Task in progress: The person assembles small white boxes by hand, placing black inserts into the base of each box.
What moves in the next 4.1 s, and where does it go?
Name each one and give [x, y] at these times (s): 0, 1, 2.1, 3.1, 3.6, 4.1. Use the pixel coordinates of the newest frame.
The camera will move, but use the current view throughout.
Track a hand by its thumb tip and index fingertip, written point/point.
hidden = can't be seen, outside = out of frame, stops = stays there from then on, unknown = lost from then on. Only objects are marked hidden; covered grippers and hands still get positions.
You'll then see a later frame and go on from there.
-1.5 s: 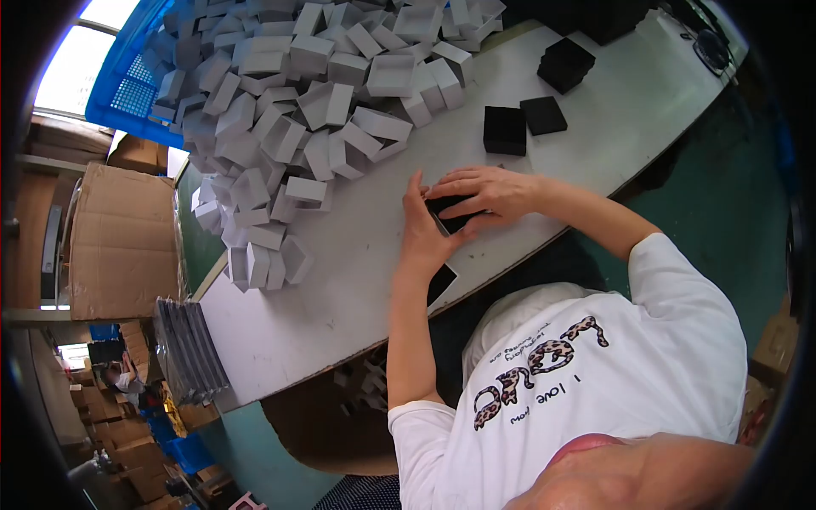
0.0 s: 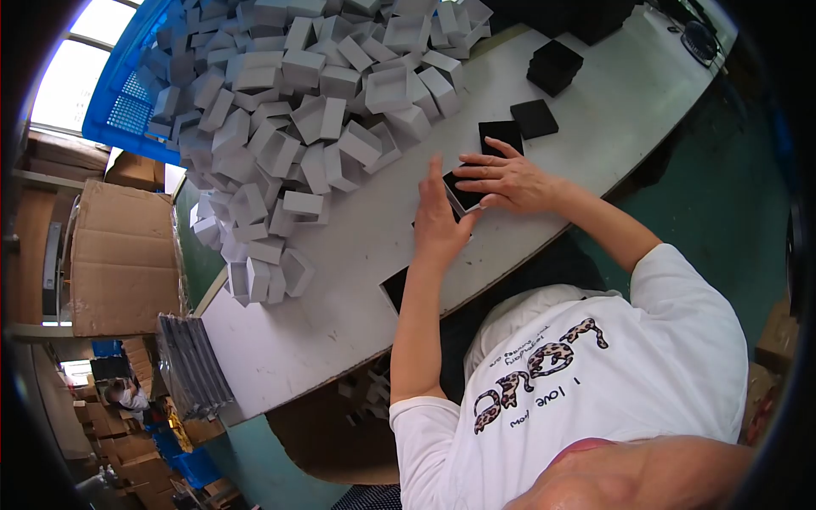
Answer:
white box base: hidden [438, 242] [438, 242] [438, 242] [438, 242] [360, 402]
black foam insert: hidden [438, 241] [438, 241] [438, 241] [438, 241] [360, 400]
white box base: [462, 195] [469, 216] hidden hidden hidden hidden
white box base: hidden [452, 190] [462, 203] [477, 212] [477, 212] [388, 375]
black foam insert: [501, 135] [484, 155] [463, 202] [475, 209] [475, 209] [384, 373]
white box base: hidden [380, 158] [380, 158] [444, 177] [442, 182] [346, 366]
black foam insert: hidden hidden [503, 147] [448, 170] [444, 183] [340, 364]
left hand: [477, 211]/[437, 157] [456, 220]/[417, 169] [458, 233]/[423, 172] [461, 203]/[409, 137] [444, 219]/[438, 175] [352, 389]/[343, 361]
right hand: [482, 206]/[461, 185] [494, 173]/[479, 148] [490, 213]/[474, 200] [471, 187]/[448, 170] [499, 220]/[482, 126] [416, 376]/[359, 348]

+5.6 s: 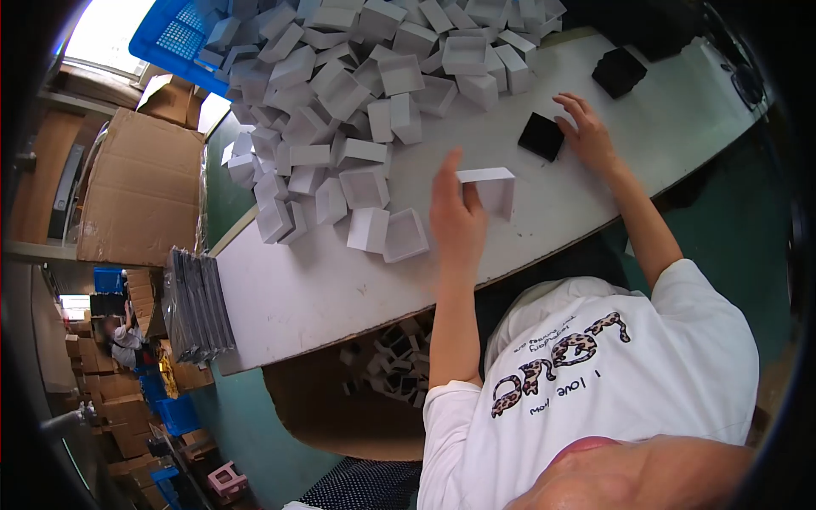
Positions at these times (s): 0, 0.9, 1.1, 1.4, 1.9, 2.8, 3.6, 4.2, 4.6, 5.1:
black foam insert: [541, 135] [524, 196] [532, 195] [557, 177] [557, 177] [557, 177] [557, 177] [557, 177] [543, 217] hidden
white box base: [487, 191] [522, 198] [534, 196] [558, 178] [558, 178] [558, 178] [558, 178] [558, 178] [544, 217] hidden
white box base: [405, 236] [405, 236] [405, 236] [413, 230] [561, 158] [510, 183] [588, 168] [588, 168] [546, 198] hidden
black foam insert: hidden hidden hidden [618, 67] [590, 83] [512, 180] [588, 165] [588, 165] [545, 197] hidden
white box base: [369, 229] [369, 229] [369, 229] [369, 229] [369, 229] [369, 229] [518, 166] [532, 160] [486, 190] hidden
black foam insert: hidden hidden hidden hidden hidden [554, 129] [540, 138] [528, 163] [482, 191] hidden
left hand: [472, 181]/[458, 154] [532, 222]/[482, 181] [535, 229]/[509, 191] [455, 229]/[429, 227] [557, 189]/[552, 184] [519, 209]/[481, 156] [529, 194]/[497, 151] [538, 193]/[526, 155] [495, 222]/[483, 194] [354, 371]/[339, 372]
right hand: [557, 122]/[556, 102] [527, 222]/[506, 206] [540, 214]/[522, 203] [611, 75]/[624, 54] [580, 107]/[580, 69] [515, 215]/[489, 191] [553, 165]/[540, 139] [560, 174]/[539, 154] [552, 233]/[529, 200] [467, 274]/[440, 261]

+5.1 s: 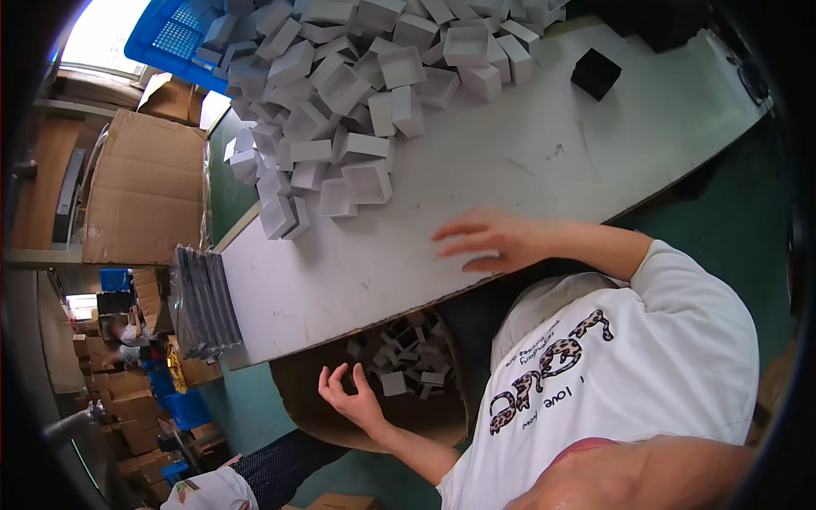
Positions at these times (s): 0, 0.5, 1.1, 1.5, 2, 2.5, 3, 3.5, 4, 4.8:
white box base: [367, 182] [375, 184] [486, 215] [488, 216] [506, 224] stops
black foam insert: hidden [576, 84] [493, 207] [491, 213] [506, 223] stops
white box base: [338, 198] [338, 198] [338, 198] [338, 198] [371, 201] [439, 195] stops
black foam insert: hidden hidden [541, 109] [541, 109] [534, 110] [440, 191] stops
white box base: [366, 149] [366, 149] [366, 149] [366, 149] [366, 149] [366, 149] [366, 149] [484, 103] [525, 148] [499, 167]
black foam insert: hidden hidden hidden hidden hidden [542, 107] [541, 111] [535, 109] [553, 76] [505, 164]
left hand: [359, 365]/[344, 367] [399, 190]/[350, 176] [511, 234]/[449, 180] [507, 236]/[473, 199] [386, 218]/[373, 209] [466, 205]/[406, 173] [387, 164]/[381, 167] [491, 140]/[494, 129] [510, 142]/[509, 148] [522, 189]/[467, 128]
right hand: [471, 270]/[443, 257] [581, 105]/[582, 78] [514, 231]/[483, 215] [509, 204]/[488, 199] [532, 131]/[528, 104] [455, 208]/[428, 196] [545, 133]/[530, 90] [538, 120]/[532, 92] [557, 94]/[553, 70] [515, 199]/[490, 173]

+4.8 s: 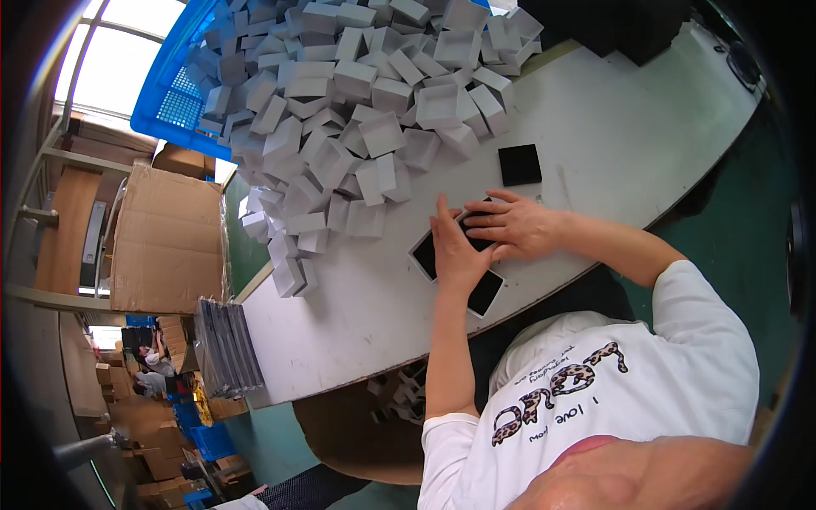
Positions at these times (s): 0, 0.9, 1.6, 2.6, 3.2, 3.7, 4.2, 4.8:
white box base: [485, 293] [485, 293] [485, 293] [485, 293] [485, 293] [405, 366] hidden hidden
black foam insert: [485, 292] [485, 292] [485, 292] [485, 292] [485, 292] [405, 366] hidden hidden
white box base: [425, 256] [425, 256] [425, 256] [425, 256] [425, 256] [382, 326] hidden hidden
black foam insert: [426, 255] [426, 255] [426, 255] [426, 255] [426, 255] [382, 325] hidden hidden
white box base: [476, 229] [458, 245] [458, 245] [458, 245] [458, 245] [411, 313] hidden hidden
black foam insert: [481, 226] [458, 244] [458, 244] [458, 244] [458, 244] [411, 312] hidden hidden
white box base: [393, 176] [421, 163] [496, 194] [509, 191] [510, 203] [441, 279] hidden hidden
black foam insert: [519, 164] [516, 137] [508, 182] [507, 192] [503, 208] [435, 282] hidden hidden
left hand: [502, 246]/[442, 195] [438, 207]/[437, 159] [513, 214]/[466, 163] [519, 216]/[474, 163] [454, 292]/[407, 252] [403, 344]/[395, 338] [396, 445]/[387, 443] [422, 271]/[418, 257]
right hand: [492, 259]/[468, 235] [521, 146]/[517, 130] [525, 201]/[506, 181] [523, 208]/[512, 187] [530, 253]/[502, 222] [468, 340]/[427, 319] [431, 404]/[403, 405] [609, 24]/outside

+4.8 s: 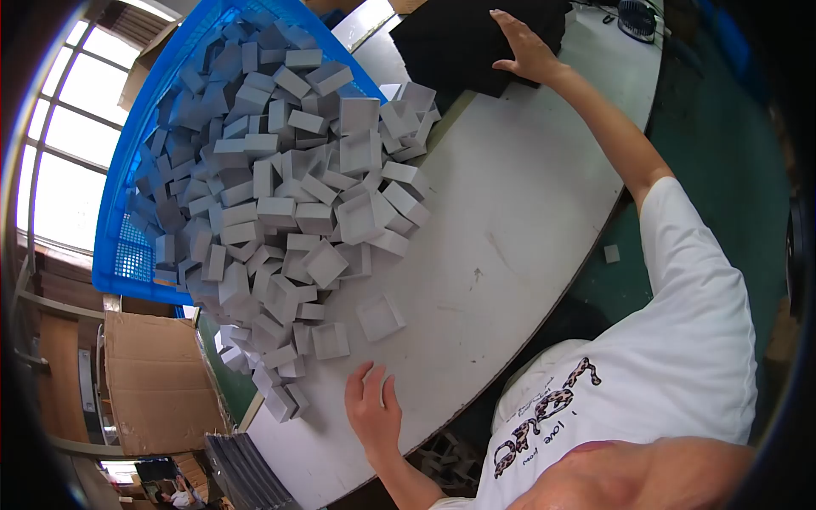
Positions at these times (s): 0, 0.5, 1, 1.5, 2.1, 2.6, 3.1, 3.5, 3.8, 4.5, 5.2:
stack of black foam inserts: hidden hidden [480, 74] [486, 131] [460, 213] [466, 247] stops
stack of black foam inserts: hidden hidden hidden [476, 118] [491, 136] stops
white box base: hidden hidden hidden hidden [374, 235] [443, 340] [454, 355] [455, 380] [401, 466] hidden hidden
black foam insert: hidden hidden hidden hidden hidden [457, 219] [456, 350] [454, 378] [402, 467] hidden hidden
white box base: hidden hidden hidden hidden hidden hidden [383, 344] [383, 344] [383, 344] [437, 378] [419, 446]
black foam insert: hidden hidden hidden hidden hidden hidden [459, 227] [459, 227] [458, 233] [426, 386] [418, 432]
left hand: [389, 380]/[381, 370] [440, 78]/[448, 38] [443, 65]/[460, 36] [430, 146]/[395, 119] [403, 263]/[392, 269] [472, 360]/[467, 353] [480, 361]/[416, 344] [473, 394]/[451, 374] [411, 451]/[395, 454] [473, 371]/[420, 362] [442, 305]/[422, 307]
right hand: [494, 62]/[490, 16] [492, 86]/[478, 38] [496, 94]/[484, 73] [497, 155]/[484, 118] [474, 243]/[458, 207] [463, 232]/[452, 210] [486, 367]/[458, 358] [478, 332]/[450, 317] [472, 246]/[465, 216] [477, 367]/[446, 365] [473, 252]/[468, 228]

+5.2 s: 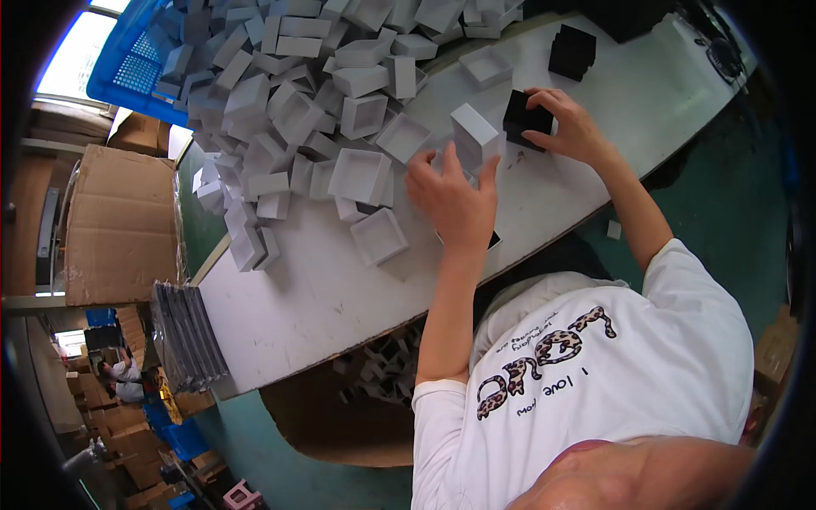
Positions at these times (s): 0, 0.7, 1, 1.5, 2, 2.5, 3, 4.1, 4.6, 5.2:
stack of black foam inserts: [527, 121] [527, 121] [527, 121] [527, 121] [527, 121] [527, 121] [527, 121] [526, 130] [503, 143] [469, 163]
white box base: [476, 135] [493, 188] [490, 191] [491, 189] [491, 189] [491, 189] [519, 233] hidden hidden hidden
black foam insert: [528, 111] [502, 182] [491, 189] [491, 186] [491, 186] [491, 186] [519, 232] hidden hidden hidden
white box base: [447, 173] [447, 173] [447, 173] [438, 192] [446, 197] [448, 205] [457, 198] hidden hidden hidden
black foam insert: hidden [532, 116] [532, 116] [529, 116] [449, 176] [446, 201] [456, 195] hidden hidden hidden
white box base: [379, 237] [379, 237] [379, 237] [379, 237] [379, 237] [379, 237] [379, 237] [355, 248] [443, 248] [433, 269]
black foam insert: hidden hidden hidden hidden [530, 120] [530, 120] [530, 120] [528, 125] [455, 235] [440, 258]
left hand: [489, 163]/[465, 159] [510, 211]/[465, 140] [508, 212]/[459, 136] [462, 208]/[440, 206] [464, 216]/[417, 173] [466, 219]/[405, 164] [465, 221]/[459, 181] [372, 264]/[359, 245] [471, 259]/[399, 216] [459, 276]/[388, 235]
right hand: [530, 131]/[533, 107] [514, 207]/[492, 187] [496, 217]/[472, 187] [530, 135]/[534, 114] [475, 193]/[448, 183] [466, 207]/[450, 207] [541, 262]/[508, 225] [532, 149]/[534, 127] [472, 260]/[449, 245] [465, 279]/[436, 266]

